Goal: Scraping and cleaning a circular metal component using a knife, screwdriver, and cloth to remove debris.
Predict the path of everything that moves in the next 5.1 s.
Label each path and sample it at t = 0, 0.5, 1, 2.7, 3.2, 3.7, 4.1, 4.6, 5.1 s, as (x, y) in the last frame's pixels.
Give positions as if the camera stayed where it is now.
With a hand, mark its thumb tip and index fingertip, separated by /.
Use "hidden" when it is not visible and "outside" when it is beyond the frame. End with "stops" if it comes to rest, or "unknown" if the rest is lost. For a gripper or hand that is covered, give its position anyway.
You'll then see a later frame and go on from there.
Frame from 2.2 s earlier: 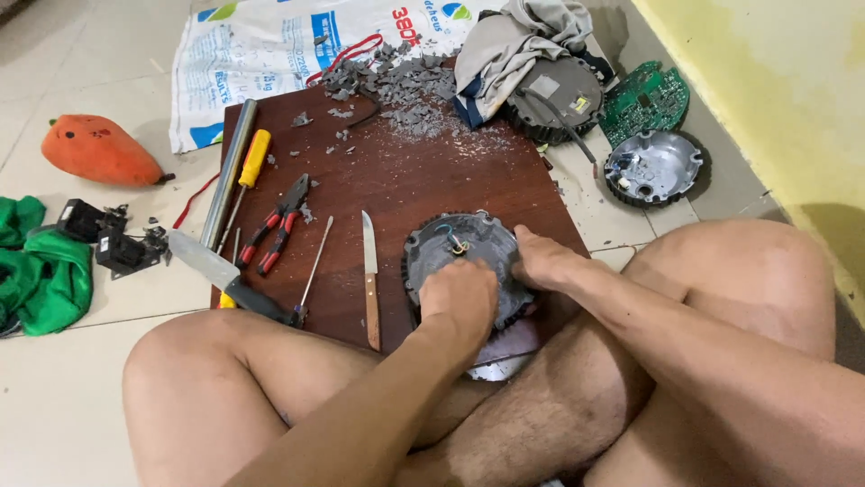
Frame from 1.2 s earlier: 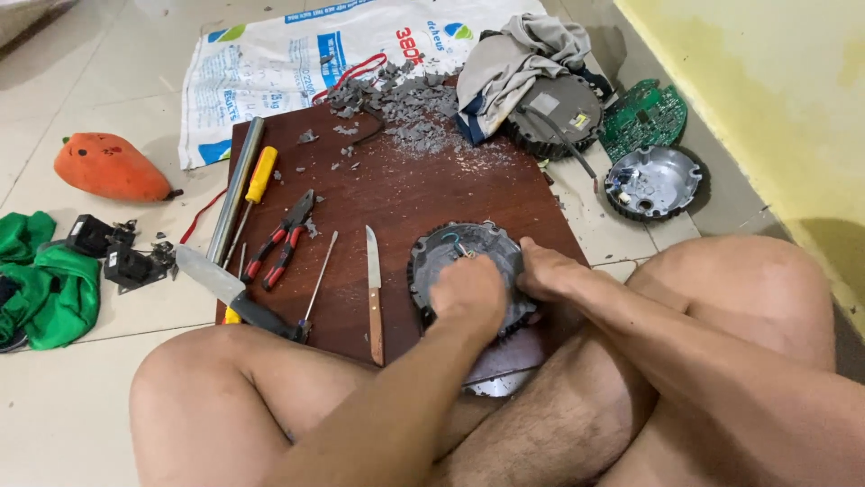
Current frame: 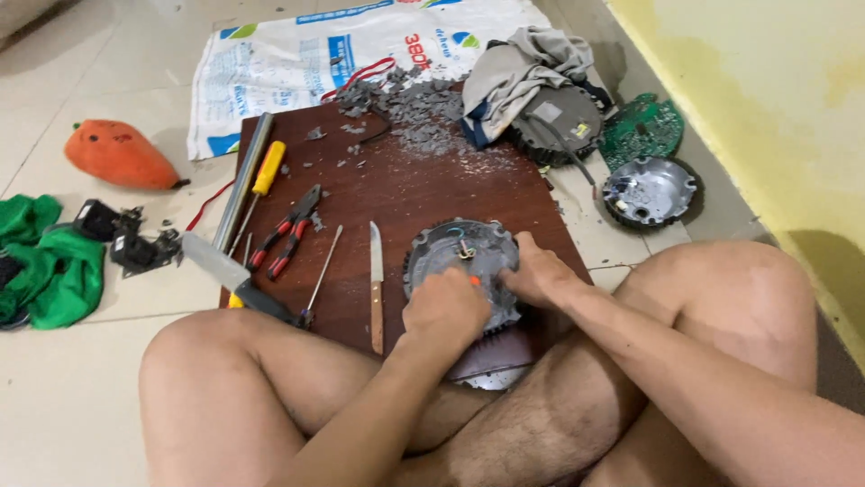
round finned metal housing: (462, 271) (457, 273) (456, 266) (481, 316) (481, 323) (475, 310) (472, 307) (477, 304) (473, 265)
orange and blue screwdriver: (473, 283) hidden hidden hidden hidden (460, 282) (462, 280) (349, 254) (334, 272)
left hand: (471, 285)/(460, 291) (467, 315)/(467, 306) (477, 296)/(478, 299) (466, 296)/(477, 293) (472, 292)/(470, 291) (475, 296)/(473, 299) (472, 306)/(476, 305) (353, 269)/(345, 255) (378, 293)/(367, 281)
right hand: (503, 272)/(520, 249) (501, 286)/(517, 263) (499, 290)/(520, 262) (543, 280)/(521, 269) (513, 308)/(501, 258) (505, 302)/(509, 258) (517, 282)/(501, 282) (513, 243)/(537, 231) (516, 244)/(537, 231)

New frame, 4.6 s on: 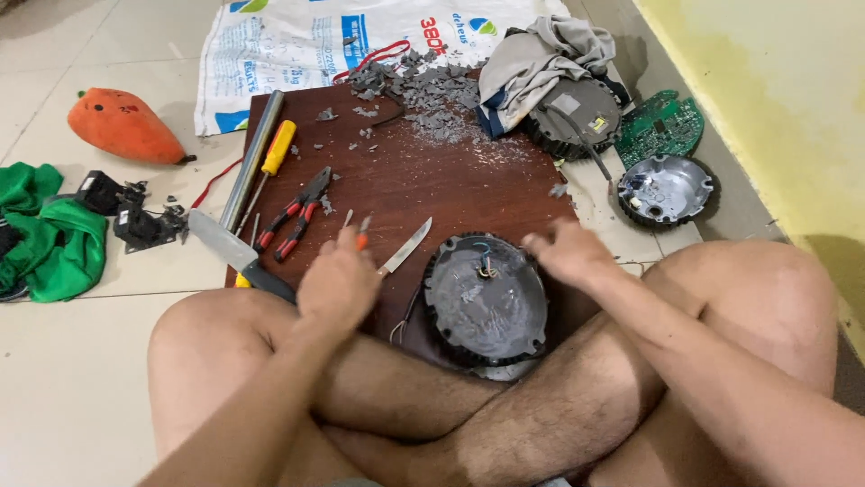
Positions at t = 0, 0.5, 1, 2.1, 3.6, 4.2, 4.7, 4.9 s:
round finned metal housing: (485, 299) (482, 260) (502, 238) (474, 226) (481, 229) (473, 233) (472, 231) (481, 230)
small wooden-handled knife: (397, 257) (397, 257) (405, 240) hidden hidden hidden hidden hidden
orange and blue screwdriver: (361, 243) (343, 261) (335, 275) stops
left hand: (364, 258)/(356, 244) (386, 284)/(374, 271) (409, 253)/(408, 259) (464, 292)/(460, 299) (489, 282)/(480, 307) (472, 289)/(461, 308) (475, 294)/(461, 304) (473, 288)/(472, 318)
right hand: (525, 240)/(548, 229) (527, 241)/(548, 230) (553, 242)/(573, 216) (539, 226)/(531, 184) (541, 222)/(535, 186) (535, 227)/(531, 190) (535, 228)/(529, 192) (536, 231)/(537, 195)

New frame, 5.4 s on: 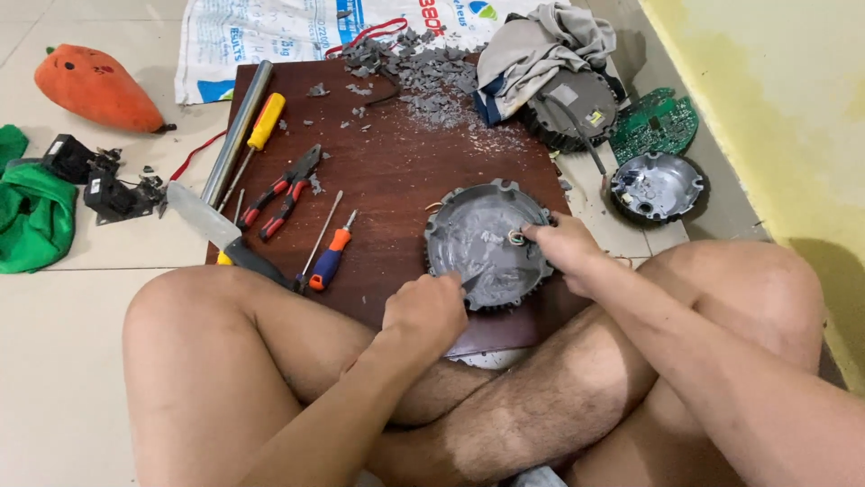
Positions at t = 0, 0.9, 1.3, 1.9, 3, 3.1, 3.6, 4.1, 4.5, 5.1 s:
round finned metal housing: (488, 245) (471, 220) (467, 220) (467, 221) (460, 223) (465, 220) (465, 221) (463, 226) (464, 241) (470, 242)
small wooden-handled knife: hidden hidden hidden hidden hidden hidden hidden (448, 286) (417, 312) hidden
left hand: (454, 298)/(446, 303) (460, 283)/(461, 294) (470, 277)/(460, 285) (442, 268)/(452, 284) (479, 282)/(466, 293) (459, 289)/(447, 293) (459, 299)/(450, 309) (438, 292)/(435, 306) (439, 294)/(438, 308) (449, 301)/(440, 313)
right hand: (514, 224)/(542, 217) (518, 223)/(522, 205) (512, 219)/(520, 203) (513, 217)/(520, 207) (506, 216)/(514, 206) (508, 213)/(515, 207) (510, 212)/(518, 209) (504, 216)/(514, 206) (488, 232)/(503, 212) (514, 234)/(520, 211)

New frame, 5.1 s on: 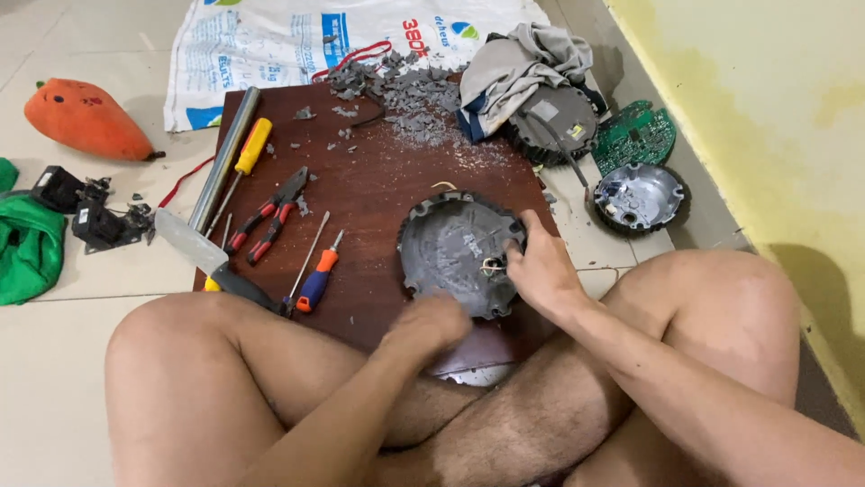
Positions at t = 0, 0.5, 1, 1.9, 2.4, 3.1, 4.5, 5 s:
small wooden-handled knife: hidden hidden hidden hidden (443, 331) (389, 321) hidden (395, 353)
left hand: (445, 313)/(438, 325) (437, 311)/(430, 317) (443, 300)/(442, 308) (460, 309)/(444, 327) (468, 308)/(465, 330) (428, 309)/(420, 310) (431, 299)/(431, 320) (389, 286)/(407, 294)
right hand: (505, 244)/(511, 221) (506, 245)/(510, 223) (506, 247)/(510, 224) (503, 243)/(508, 223) (500, 246)/(509, 226) (498, 248)/(506, 228) (514, 258)/(535, 245) (516, 248)/(540, 228)

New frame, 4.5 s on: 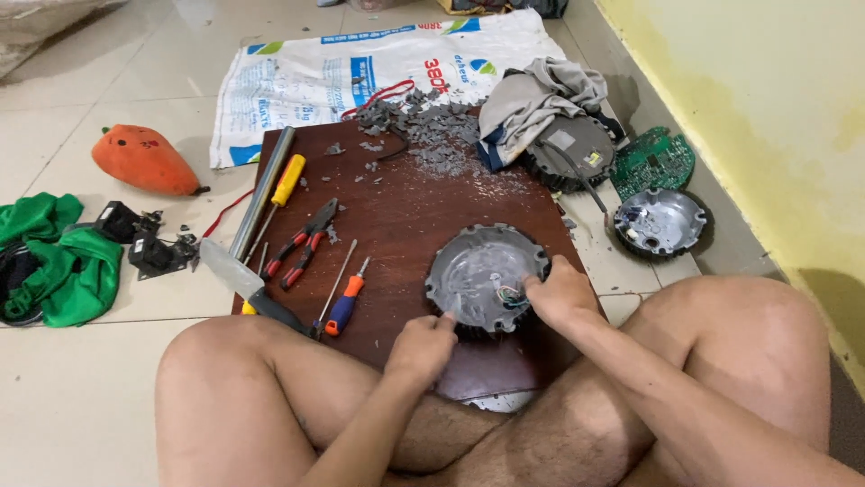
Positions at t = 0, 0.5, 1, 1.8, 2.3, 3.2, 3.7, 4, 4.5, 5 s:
small wooden-handled knife: hidden (402, 376) (402, 376) (404, 376) (404, 374) (410, 370) (407, 369) (412, 360) (404, 300) (404, 300)
orange and blue screwdriver: (346, 300) (346, 300) (346, 300) (346, 300) (346, 300) (346, 300) (346, 300) (346, 300) (342, 276) (336, 274)
long thin dark-handled screwdriver: (337, 288) (337, 288) (337, 288) (337, 288) (337, 288) (337, 288) (337, 288) (337, 288) (337, 288) (355, 277)
left hand: (447, 320)/(447, 340) (406, 307)/(424, 315) (407, 308)/(423, 313) (410, 308)/(423, 313) (411, 308)/(423, 312) (418, 304)/(422, 313) (416, 305)/(417, 311) (414, 302)/(411, 308) (344, 281)/(329, 269) (338, 282)/(329, 290)
right hand: (529, 280)/(550, 267) (530, 270)/(554, 251) (539, 284)/(547, 255) (522, 312)/(521, 295) (496, 334)/(498, 316) (508, 283)/(543, 281) (533, 273)/(542, 253) (536, 285)/(556, 263) (517, 279)/(555, 275) (524, 289)/(551, 265)

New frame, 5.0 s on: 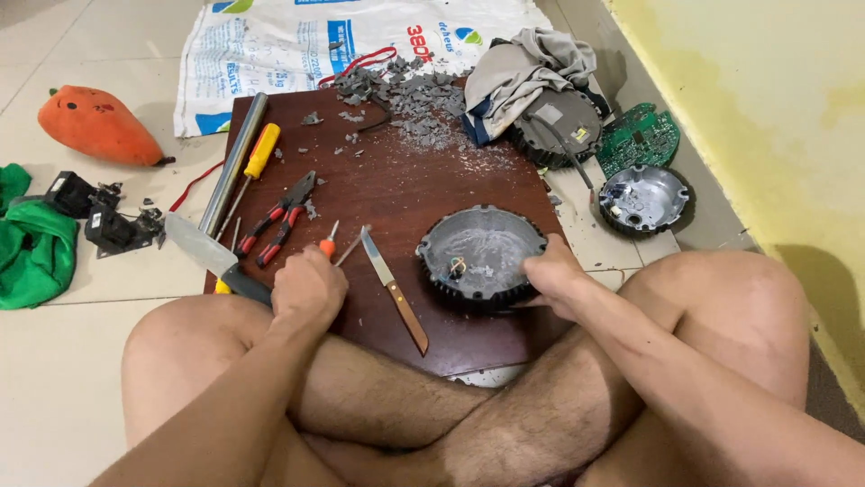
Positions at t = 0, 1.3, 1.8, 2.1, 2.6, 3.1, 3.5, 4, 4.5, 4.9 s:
round finned metal housing: (481, 256) (463, 319) (460, 320) stops
orange and blue screwdriver: (324, 252) (442, 295) (448, 295) (452, 295) (457, 294) (454, 298) (452, 300) (448, 304) (463, 303) (476, 302)
long thin dark-handled screwdriver: (346, 253) (346, 274) stops
left hand: (326, 261)/(316, 270) (433, 305)/(435, 322) (446, 304)/(443, 323) (433, 304)/(434, 321) (451, 297)/(444, 315) (439, 317)/(446, 321) (438, 313)/(443, 314) (442, 312)/(448, 305) (455, 308)/(461, 296) (455, 304)/(459, 301)
right hand: (517, 267)/(544, 243) (498, 298)/(496, 266) stops

